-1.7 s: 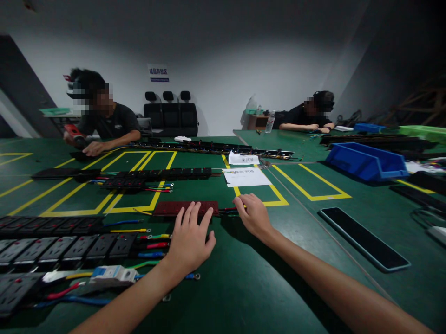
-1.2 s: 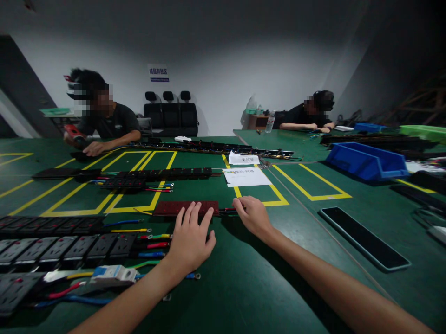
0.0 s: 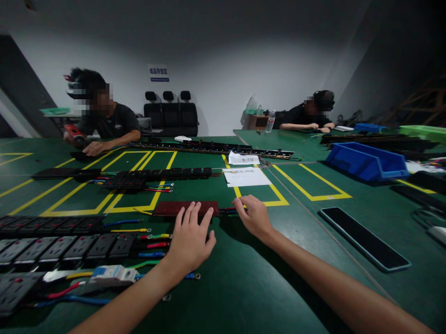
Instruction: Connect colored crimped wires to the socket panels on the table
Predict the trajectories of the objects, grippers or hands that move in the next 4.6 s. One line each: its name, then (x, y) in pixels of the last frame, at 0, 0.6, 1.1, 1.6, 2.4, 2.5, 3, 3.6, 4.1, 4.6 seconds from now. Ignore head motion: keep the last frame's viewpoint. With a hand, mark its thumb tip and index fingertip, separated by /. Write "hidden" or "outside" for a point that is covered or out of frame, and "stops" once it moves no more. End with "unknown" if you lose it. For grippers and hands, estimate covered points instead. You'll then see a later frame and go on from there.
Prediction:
right hand: (235, 200)/(235, 211) (234, 200)/(235, 212) (234, 200)/(236, 212) (237, 198)/(236, 210) (248, 191)/(240, 202) (246, 193)/(239, 204) (245, 193)/(238, 203) (241, 196)/(237, 208) stops

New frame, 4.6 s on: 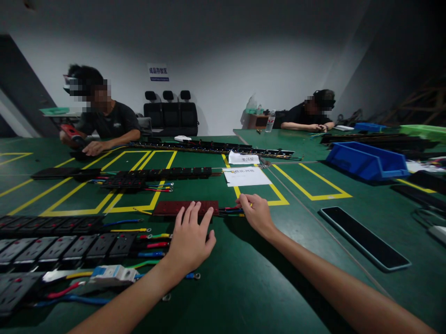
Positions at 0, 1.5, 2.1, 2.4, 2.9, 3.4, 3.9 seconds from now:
right hand: (242, 195)/(237, 206) (239, 197)/(235, 207) (239, 198)/(236, 207) (238, 197)/(236, 208) (238, 199)/(236, 208) (240, 201)/(237, 197) (236, 205)/(236, 207)

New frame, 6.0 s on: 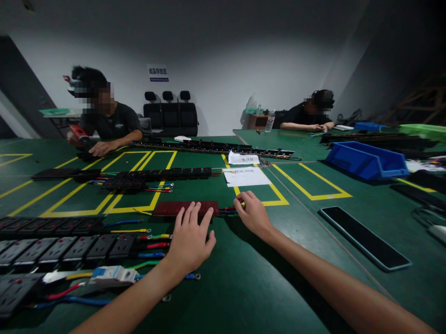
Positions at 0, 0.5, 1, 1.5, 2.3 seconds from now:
right hand: (237, 199)/(237, 205) (233, 202)/(241, 217) stops

